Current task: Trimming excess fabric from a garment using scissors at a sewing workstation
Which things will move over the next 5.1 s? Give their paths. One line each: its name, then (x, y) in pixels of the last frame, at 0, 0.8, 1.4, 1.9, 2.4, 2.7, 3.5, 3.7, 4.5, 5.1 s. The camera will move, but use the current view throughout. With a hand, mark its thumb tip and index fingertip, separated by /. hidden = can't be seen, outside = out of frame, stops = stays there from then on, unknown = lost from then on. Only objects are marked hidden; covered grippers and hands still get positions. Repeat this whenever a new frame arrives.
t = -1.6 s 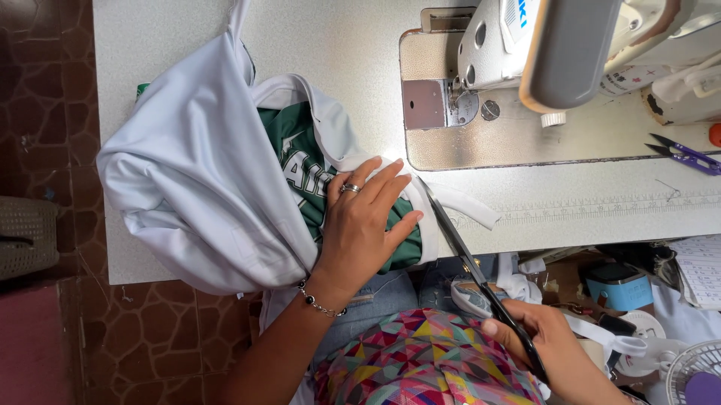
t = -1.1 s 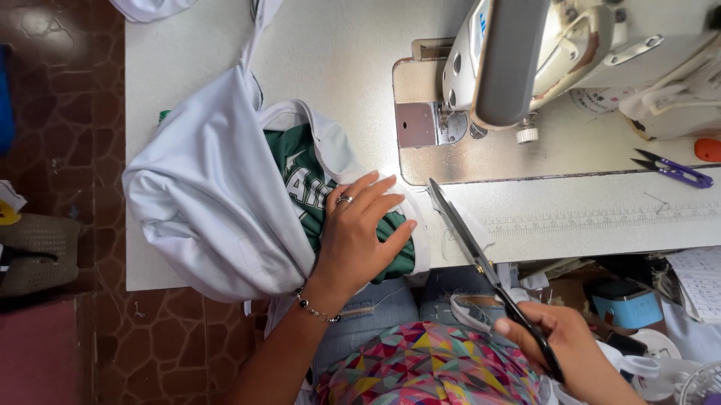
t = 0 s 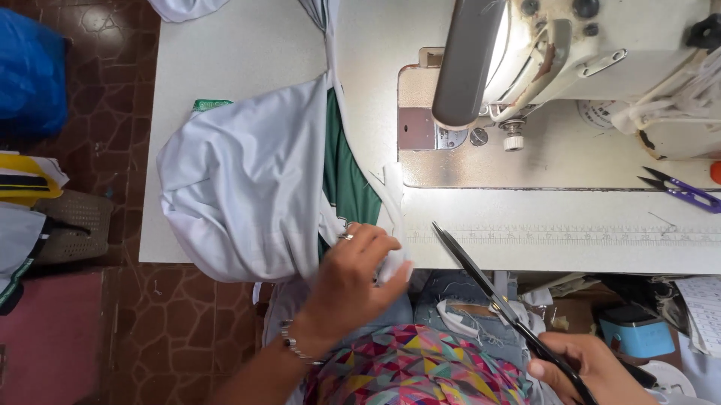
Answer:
large black tailor's scissors: (502, 308) (490, 301) (498, 323) (462, 304) (452, 289) (458, 296) (439, 265) (438, 264) (467, 299) (507, 317)
white and green jersey: (270, 186) (266, 186) (278, 183) (266, 187) (256, 186) (255, 185) (258, 182) (260, 183) (258, 193) (281, 233)
left hand: (401, 262)/(396, 242) (387, 230)/(382, 225) (400, 256)/(400, 238) (398, 223)/(390, 198) (400, 227)/(377, 183) (400, 230)/(375, 181) (402, 229)/(372, 205) (402, 228)/(373, 206) (339, 218)/(340, 206) (405, 357)/(419, 331)
right hand: (523, 352)/(549, 374) (509, 344)/(541, 373) (531, 374)/(541, 393) (471, 338)/(486, 368) (449, 330)/(480, 352) (453, 335)/(491, 358) (439, 305)/(480, 324) (437, 302)/(478, 328) (489, 342)/(541, 343) (527, 366)/(581, 396)

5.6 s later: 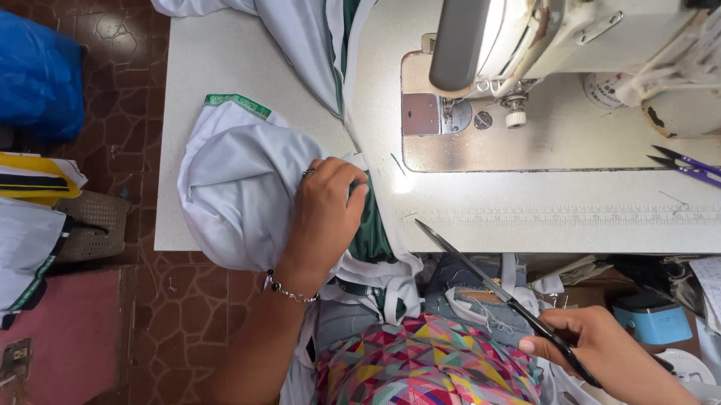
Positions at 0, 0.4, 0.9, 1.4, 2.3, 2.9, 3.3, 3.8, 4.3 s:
large black tailor's scissors: (501, 295) (502, 280) (483, 276) (423, 255) (413, 240) (413, 230) (452, 230) (506, 267) (443, 296)
white and green jersey: (276, 197) (275, 178) (266, 169) (254, 176) (250, 175) (256, 174) (256, 187) (244, 221) (207, 241)
white and green jersey: (304, 34) (304, 34) (304, 34) (304, 34) (304, 34) (304, 34) (304, 34) (304, 34) (264, 123)
left hand: (363, 190)/(363, 184) (369, 190)/(372, 173) (373, 181)/(366, 173) (371, 194)/(360, 163) (366, 195)/(354, 168) (370, 196)/(358, 166) (359, 164)/(350, 158) (362, 200)/(360, 180) (320, 296)/(296, 257)
right hand: (519, 338)/(578, 344) (523, 331)/(570, 337) (507, 317)/(529, 346) (438, 302)/(462, 334) (423, 283)/(450, 317) (415, 271)/(456, 293) (458, 271)/(488, 296) (540, 316)/(571, 329) (493, 325)/(525, 326)

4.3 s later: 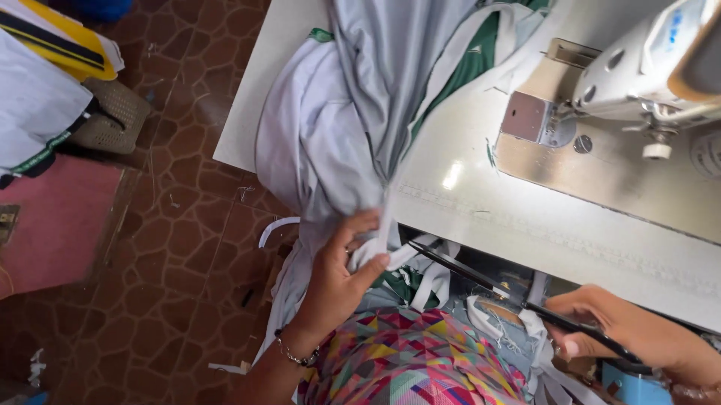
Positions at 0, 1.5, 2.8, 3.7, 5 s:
large black tailor's scissors: (513, 297) (630, 209) (630, 209) (630, 209) (556, 327)
white and green jersey: (315, 163) (320, 167) (326, 295) stops
white and green jersey: (422, 62) (412, 9) (446, 2) (393, 109) (376, 119)
left hand: (386, 257)/(373, 211) (413, 287)/(419, 233) (345, 77)/(377, 52) (426, 272)/(437, 275) (420, 282)/(412, 281)
right hand: (552, 339)/(571, 351) (476, 203)/(485, 142) (467, 224)/(461, 212) (437, 312)/(430, 296) (581, 373)/(615, 363)

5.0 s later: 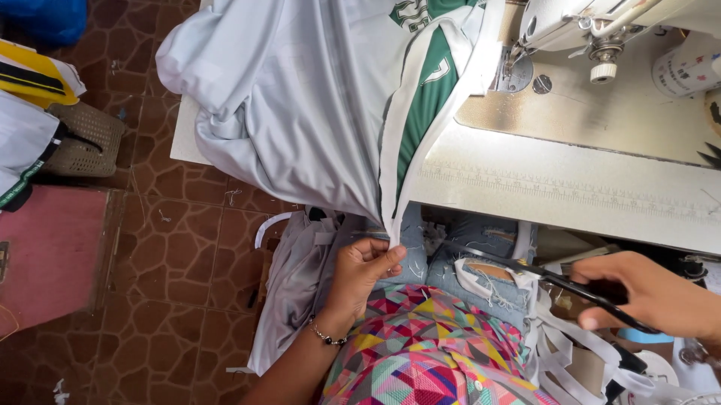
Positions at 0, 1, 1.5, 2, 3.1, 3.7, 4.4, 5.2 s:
large black tailor's scissors: (541, 273) (651, 158) (665, 146) (665, 146) (665, 146) (658, 152) (546, 281) (524, 273)
white and green jersey: (327, 90) (336, 55) (319, 45) (150, 163) (376, 146) (394, 110) (392, 104) (393, 92)
left hand: (402, 251)/(396, 251) (395, 232)/(431, 212) (466, 64)/(480, 71) (142, 23)/outside (446, 42)/(476, 1) (495, 225)/(484, 206) (497, 208)/(499, 204) (498, 202)/(501, 201)
right hand: (571, 314)/(605, 300) (656, 226)/(690, 221) (413, 223)/(421, 246) (424, 390)/(392, 365) (522, 211)/(515, 197) (674, 218)/(693, 192) (567, 340)/(566, 359) (526, 325)/(549, 349)

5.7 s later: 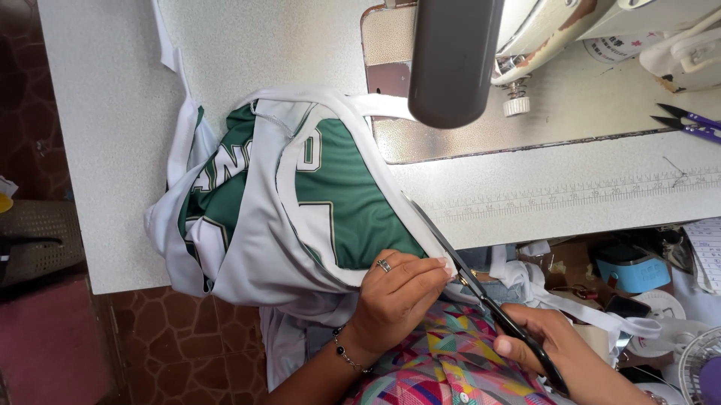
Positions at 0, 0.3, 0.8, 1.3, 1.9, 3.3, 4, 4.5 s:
large black tailor's scissors: (475, 288) (472, 287) (463, 286) (455, 285) (461, 302) (426, 274) (436, 274) (444, 273)
white and green jersey: (287, 205) (284, 207) (280, 206) (279, 205) (269, 214) (270, 231) (264, 235) (272, 239)
left hand: (446, 273)/(446, 275) (444, 275)/(444, 276) (439, 282)/(440, 282) (434, 281)/(433, 280) (362, 256)/(362, 246) (396, 228)/(357, 169) (388, 229)/(361, 170) (367, 180)/(366, 182)
right hand: (487, 333)/(479, 346) (480, 334)/(501, 357) (467, 320)/(497, 338) (455, 323)/(483, 346) (491, 336)/(497, 373) (440, 315)/(478, 338) (449, 312)/(479, 340) (460, 317)/(494, 338)

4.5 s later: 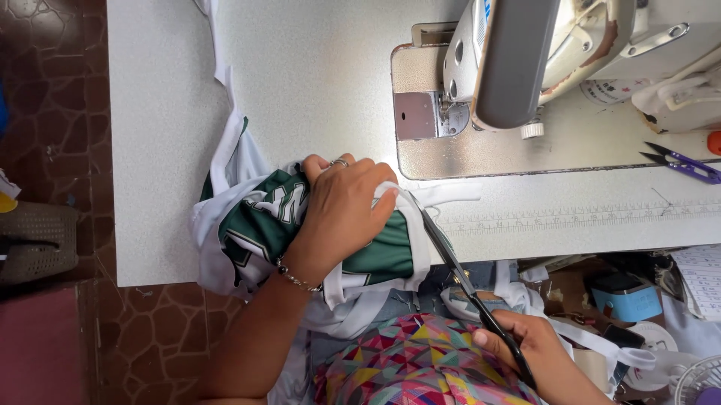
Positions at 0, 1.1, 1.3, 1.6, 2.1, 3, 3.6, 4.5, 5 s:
large black tailor's scissors: (462, 278) (477, 273) (486, 268) (575, 291) (581, 181) (585, 166) (585, 166) (518, 263) (520, 282)
white and green jersey: (302, 239) (302, 238) (308, 242) (316, 262) (320, 271) (323, 276) (337, 265) (312, 227) (313, 222)
left hand: (393, 189)/(392, 192) (390, 191)/(392, 193) (375, 197)/(392, 202) (448, 337)/(460, 336) (354, 241)/(357, 240) (351, 208)/(352, 200) (391, 206)/(394, 176) (407, 240)/(403, 237) (368, 241)/(372, 249)
right hand: (470, 328)/(502, 349) (490, 322)/(531, 340) (504, 317)/(547, 332) (594, 339)/(611, 357) (570, 228)/(594, 207) (400, 259)/(408, 258) (443, 302)/(451, 288) (569, 341)/(556, 312) (536, 328)/(524, 346)

